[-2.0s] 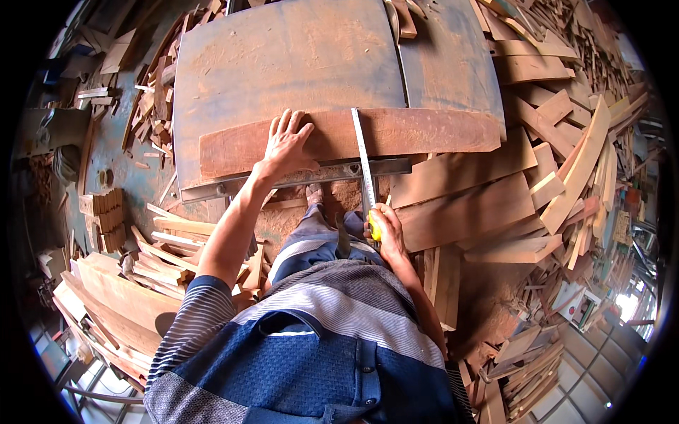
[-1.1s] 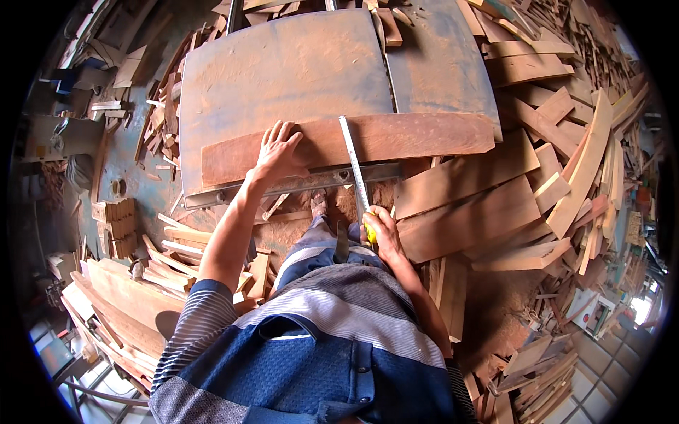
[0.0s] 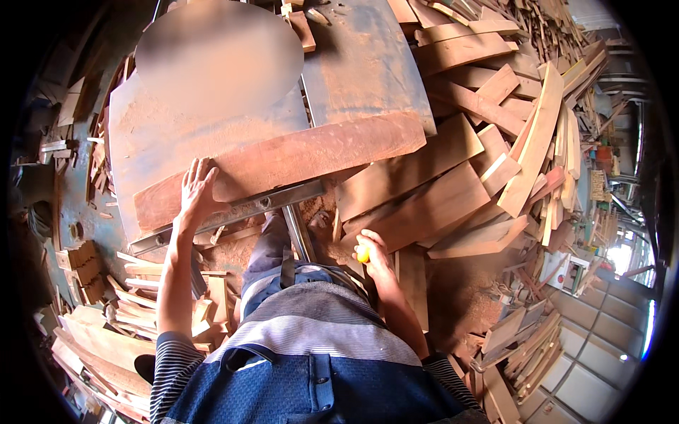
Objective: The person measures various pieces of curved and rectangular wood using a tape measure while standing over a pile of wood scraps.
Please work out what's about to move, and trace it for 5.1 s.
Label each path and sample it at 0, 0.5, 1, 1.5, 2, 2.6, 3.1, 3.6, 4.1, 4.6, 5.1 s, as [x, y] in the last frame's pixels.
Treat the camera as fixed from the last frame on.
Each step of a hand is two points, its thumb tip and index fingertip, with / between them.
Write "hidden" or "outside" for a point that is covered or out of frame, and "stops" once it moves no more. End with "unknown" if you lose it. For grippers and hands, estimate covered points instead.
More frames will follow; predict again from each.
long reddish wooden plank: [281, 162] [278, 181] [274, 171] [283, 168] [283, 148] [166, 102] [247, 173] [239, 173] [239, 176] [245, 200] [249, 221]
yellow tape measure: [363, 253] [364, 220] [374, 183] [388, 195] [394, 210] [359, 236] [389, 217] [380, 186] [372, 186] [374, 205] [373, 231]
sliding metal saw table: [212, 125] [212, 125] [212, 125] [212, 125] [212, 125] [212, 125] [212, 125] [212, 125] [212, 125] [213, 129] [216, 144]
left hand: [222, 209]/[214, 169] [237, 211]/[228, 176] [238, 212]/[229, 173] [285, 190]/[285, 175] [260, 161]/[255, 144] [88, 93]/[95, 67] [180, 186]/[178, 189] [197, 198]/[202, 205] [224, 216]/[223, 164] [226, 233]/[226, 191] [239, 248]/[234, 214]
right hand: [359, 235]/[361, 231] [361, 203]/[362, 193] [380, 155]/[370, 159] [389, 165]/[383, 173] [401, 175]/[382, 163] [357, 212]/[349, 201] [388, 189]/[391, 186] [370, 159]/[376, 167] [365, 159]/[374, 169] [369, 177]/[374, 186] [374, 201]/[374, 208]

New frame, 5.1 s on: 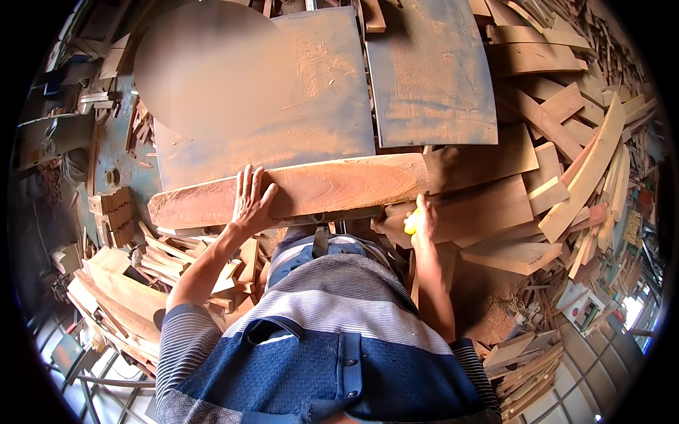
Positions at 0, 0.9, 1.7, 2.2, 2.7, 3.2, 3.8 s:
long reddish wooden plank: [291, 190] [279, 91] [285, 58] [275, 52] [273, 47] [271, 48] [251, 55]
yellow tape measure: [412, 224] [414, 244] [460, 97] hidden hidden hidden hidden
sliding metal saw table: [265, 111] [257, 37] [265, 11] [256, 14] [255, 9] [252, 8] [247, 13]
left hand: [277, 219]/[276, 185] [259, 116]/[262, 80] [257, 81]/[258, 51] [253, 78]/[256, 45] [254, 71]/[257, 38] stops
right hand: [419, 194]/[418, 200] [410, 220]/[414, 214] [440, 97]/[447, 77] [412, 63]/[413, 29] [411, 55]/[397, 16] [410, 52]/[396, 13] [432, 97]/[449, 66]

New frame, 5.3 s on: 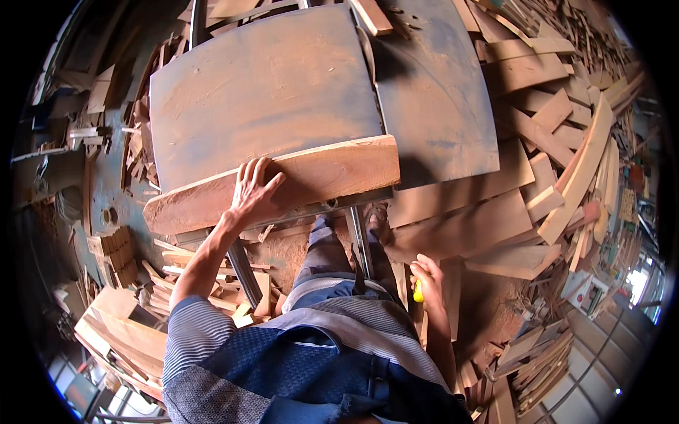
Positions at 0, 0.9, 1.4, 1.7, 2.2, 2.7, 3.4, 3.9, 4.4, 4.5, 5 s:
long reddish wooden plank: [276, 184] [151, 120] [289, 153] [315, 159] [328, 151] stops
yellow tape measure: [418, 290] [367, 259] [411, 229] [427, 219] [425, 228] [373, 270] [394, 233] [440, 155] [433, 145] stops
left hand: [280, 206]/[283, 173] [93, 178]/[93, 110] [236, 169]/[243, 141] [272, 181]/[277, 173] [330, 225]/[333, 219] [361, 256]/[367, 255] [280, 194]/[281, 190] [189, 152]/[183, 165] [190, 153]/[188, 159] [190, 152]/[188, 155] [190, 154]/[185, 155]
right hand: [412, 265]/[416, 254] [367, 228]/[352, 225] [438, 194]/[419, 197] [440, 189]/[431, 191] [413, 205]/[416, 186] [354, 265]/[356, 223] [377, 239]/[380, 224] [423, 145]/[428, 146] [419, 130]/[424, 134] stops

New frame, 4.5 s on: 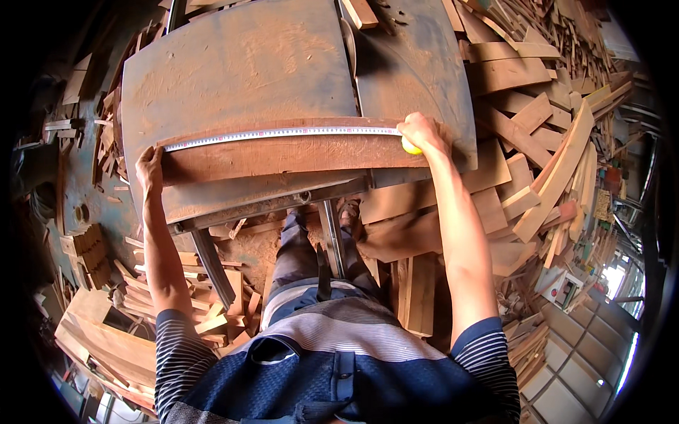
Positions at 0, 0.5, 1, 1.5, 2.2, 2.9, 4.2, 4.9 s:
long reddish wooden plank: [302, 148] [302, 148] [302, 148] [302, 148] [304, 158] [308, 223] [291, 145] [287, 127]
yellow tape measure: [412, 143] [409, 143] [405, 159] [385, 265] [426, 216] [430, 223] [418, 162] [417, 143]
sliding metal saw table: [242, 95] [242, 95] [242, 95] [242, 95] [242, 95] [243, 148] [229, 86] [229, 72]
left hand: [160, 146]/[158, 149] [160, 148]/[155, 149] [161, 144]/[158, 154] [182, 166]/[184, 166] [298, 173]/[292, 137] [299, 260]/[299, 221] [287, 182]/[288, 145] [281, 156]/[280, 120]
right hand: [401, 126]/[407, 128] [397, 125]/[403, 127] [397, 140]/[402, 145] [364, 247]/[364, 255] [435, 196]/[430, 195] [432, 203]/[440, 199] [421, 139]/[430, 133] [416, 119]/[426, 114]

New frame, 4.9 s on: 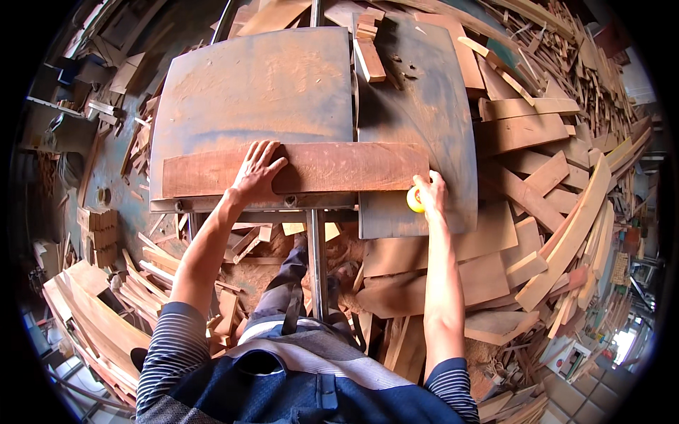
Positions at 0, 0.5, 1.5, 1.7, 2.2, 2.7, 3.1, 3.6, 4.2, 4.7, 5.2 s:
long reddish wooden plank: [298, 169] [297, 145] [297, 117] [296, 113] [295, 107] [265, 101] [265, 129] [260, 192] [259, 198] stops
yellow tape measure: [416, 199] [415, 174] [421, 143] [424, 137] [429, 130] [436, 145] [449, 244] [447, 305] [291, 198] [381, 324] [373, 313]
reddish rectangular wooden offcut: hidden hidden hidden hidden hidden [406, 110] [443, 192] [458, 261] [186, 67] hidden hidden
sliding metal saw table: [257, 108] [258, 88] [258, 72] [256, 69] [256, 66] [255, 59] [258, 82] [250, 131] [232, 143] [246, 134] [254, 132]
left hand: [281, 192]/[285, 160] [281, 169]/[284, 135] [280, 137]/[286, 103] [281, 133]/[288, 99] [283, 125]/[290, 91] [284, 118]/[292, 83] [280, 152]/[286, 118] [285, 219]/[287, 184] [293, 222]/[296, 187] [265, 229]/[277, 180] [258, 226]/[266, 189]
right hand: [416, 174]/[429, 171] [415, 151]/[425, 149] [414, 121]/[419, 128] [415, 116]/[420, 126] [420, 107]/[423, 117] [434, 121]/[435, 130] [460, 219]/[440, 222] [461, 289]/[453, 286] [275, 157]/[277, 129] [385, 298]/[383, 293] [354, 342]/[352, 344]

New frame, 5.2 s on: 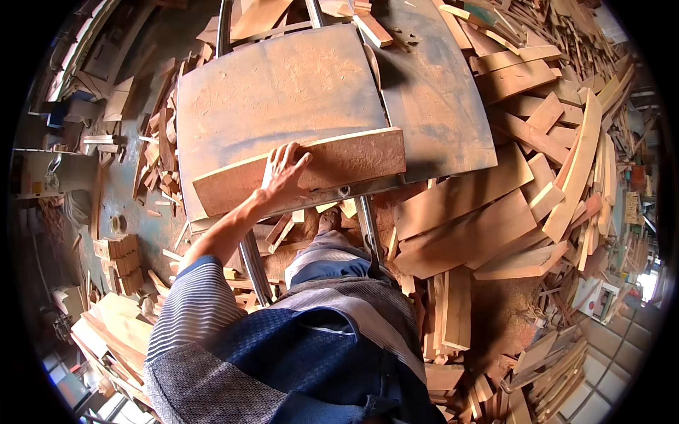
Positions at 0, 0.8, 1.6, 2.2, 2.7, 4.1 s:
long reddish wooden plank: [301, 171] [303, 215] [325, 218] [462, 239] [470, 333] hidden
yellow tape measure: [431, 252] [415, 241] [391, 224] [423, 288] [438, 346] [351, 348]
sliding metal saw table: [281, 111] [420, 217] stops
left hand: [305, 194]/[308, 155] [314, 226]/[317, 209] [303, 228]/[298, 204] [448, 246]/[449, 223] [456, 297]/[463, 280] [533, 412]/[531, 408]
right hand: [411, 295]/[410, 298] [418, 217]/[431, 204] [395, 207]/[410, 193] [443, 273]/[440, 259] [456, 336]/[456, 335] [363, 332]/[362, 336]

